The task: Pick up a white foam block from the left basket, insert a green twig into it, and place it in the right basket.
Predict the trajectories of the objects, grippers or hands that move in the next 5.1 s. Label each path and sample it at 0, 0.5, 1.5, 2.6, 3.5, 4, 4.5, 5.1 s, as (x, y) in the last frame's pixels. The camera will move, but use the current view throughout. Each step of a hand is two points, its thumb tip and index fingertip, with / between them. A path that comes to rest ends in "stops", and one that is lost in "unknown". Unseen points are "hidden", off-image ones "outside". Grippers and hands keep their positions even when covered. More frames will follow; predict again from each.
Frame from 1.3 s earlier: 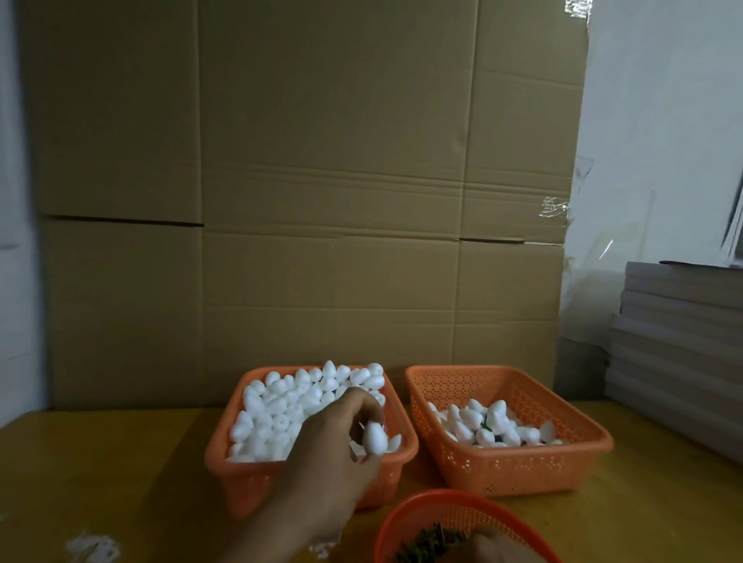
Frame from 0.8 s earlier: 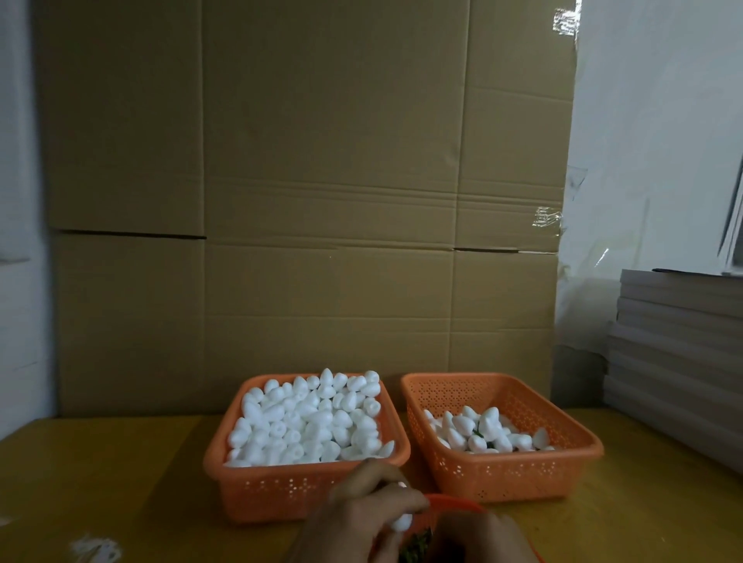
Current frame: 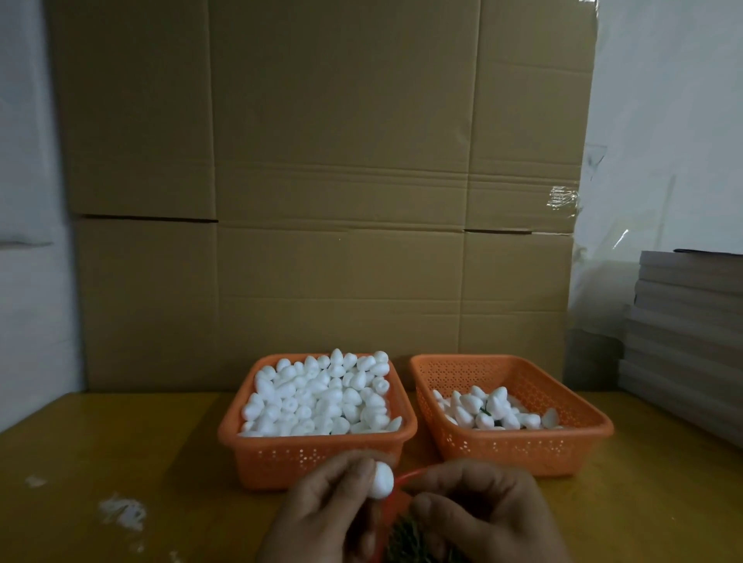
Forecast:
white foam block: (378, 479) (374, 485) (381, 499) (379, 481) (475, 383) (480, 393) (482, 396) (484, 400)
left hand: (387, 457)/(397, 463) (370, 464)/(390, 479) (397, 503)/(392, 490) (398, 501)/(397, 493) (430, 558)/(425, 520) (432, 560)/(425, 520) (433, 556)/(426, 519) (324, 416)/(330, 410)
right hand: (405, 514)/(401, 501) (405, 512)/(400, 499) (394, 530)/(392, 517) (383, 527)/(377, 537) (484, 393)/(485, 412) (487, 404)/(498, 417) (497, 399)/(482, 412) (433, 497)/(418, 465)

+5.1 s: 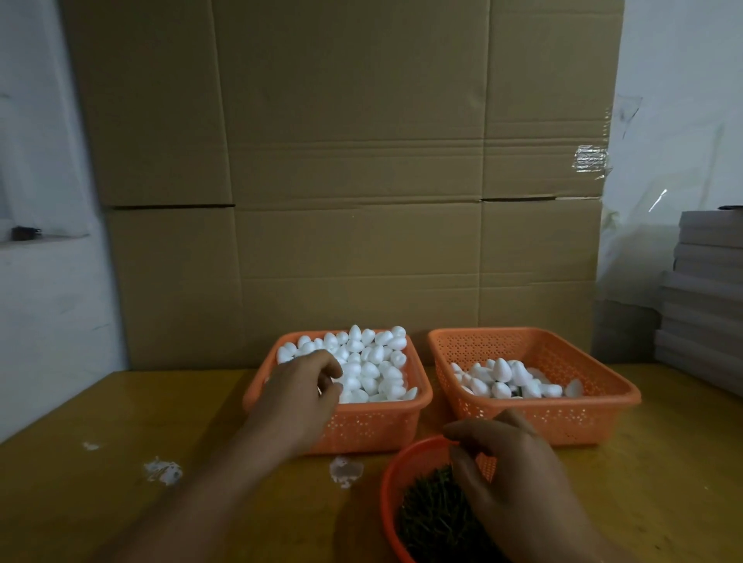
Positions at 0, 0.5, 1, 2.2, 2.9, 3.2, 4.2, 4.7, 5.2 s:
white foam block: hidden hidden hidden hidden hidden hidden (380, 440) (386, 445) (392, 450)
left hand: (338, 384)/(344, 379) (352, 392)/(350, 384) (351, 388)/(352, 370) unknown
right hand: (444, 458)/(429, 429) (437, 500)/(426, 458) (426, 475)/(414, 444) unknown

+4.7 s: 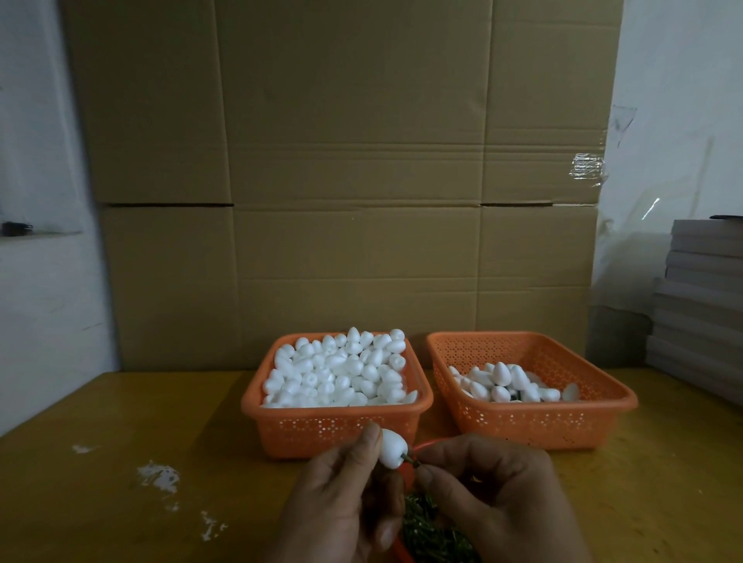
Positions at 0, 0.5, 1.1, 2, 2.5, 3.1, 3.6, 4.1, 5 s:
white foam block: (393, 449) (399, 454) (400, 442) (402, 449) (396, 457) (454, 380) (498, 349) (506, 358) (524, 380)
right hand: (416, 492)/(406, 494) (409, 494)/(415, 503) (412, 488)/(406, 473) (403, 486)/(403, 490) (389, 484)/(395, 506) (461, 416)/(445, 419) (509, 363)/(509, 381) (513, 380)/(523, 392) (442, 463)/(433, 448)

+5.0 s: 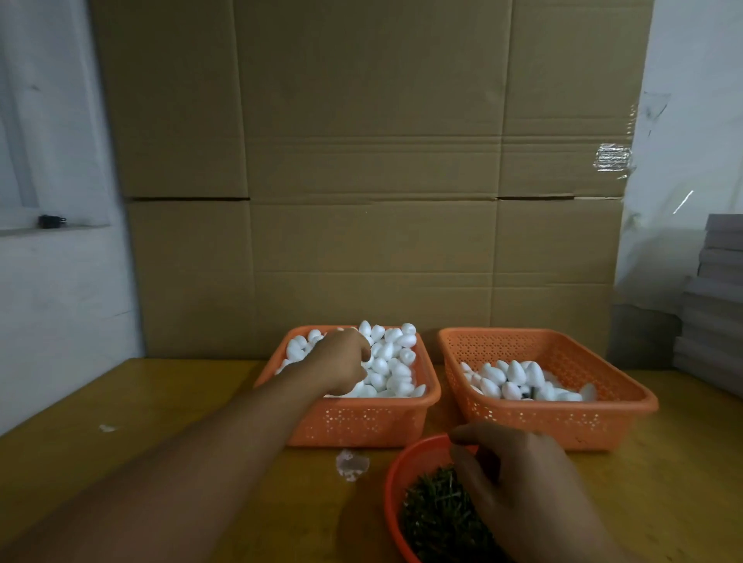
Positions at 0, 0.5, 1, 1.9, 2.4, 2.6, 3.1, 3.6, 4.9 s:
white foam block: hidden hidden (377, 337) (396, 423) (408, 425) (405, 429) (398, 422) (391, 423) (389, 427)
left hand: (364, 365)/(369, 359) (367, 381)/(366, 357) (379, 346)/(388, 343) (394, 425)/(406, 410) (420, 443)/(427, 411) (412, 435)/(422, 411) (402, 431)/(416, 412) (388, 418)/(402, 430) (385, 401)/(405, 427)
right hand: (444, 456)/(436, 442) (437, 459)/(430, 446) (436, 461)/(430, 449) (436, 478)/(431, 460) (430, 531)/(440, 520) (441, 523)/(442, 518) (463, 510)/(458, 510) (457, 498)/(433, 469) (436, 460)/(421, 465)

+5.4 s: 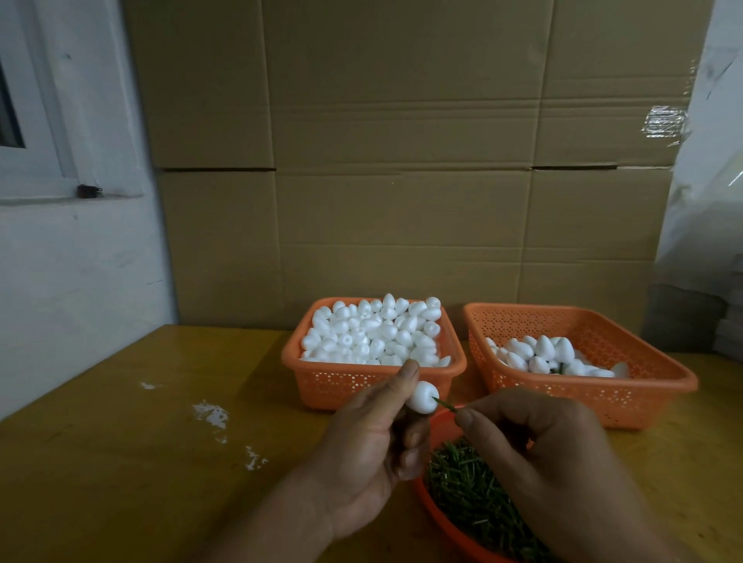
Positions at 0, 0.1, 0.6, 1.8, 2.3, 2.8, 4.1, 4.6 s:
white foam block: (423, 397) (424, 398) (437, 402) (448, 376) (450, 370) (539, 308) (570, 349) (570, 349)
left hand: (423, 368)/(434, 408) (422, 367)/(434, 407) (438, 378)/(441, 411) (461, 387)/(471, 388) (463, 385)/(478, 376) (468, 431)/(465, 411) (374, 378)/(399, 364) (400, 351)/(392, 335)
right hand: (460, 424)/(455, 434) (460, 426)/(454, 433) (452, 436)/(449, 434) (461, 413)/(439, 414) (457, 407)/(438, 407) (539, 324)/(533, 333) (514, 403)/(495, 380) (501, 419)/(490, 401)

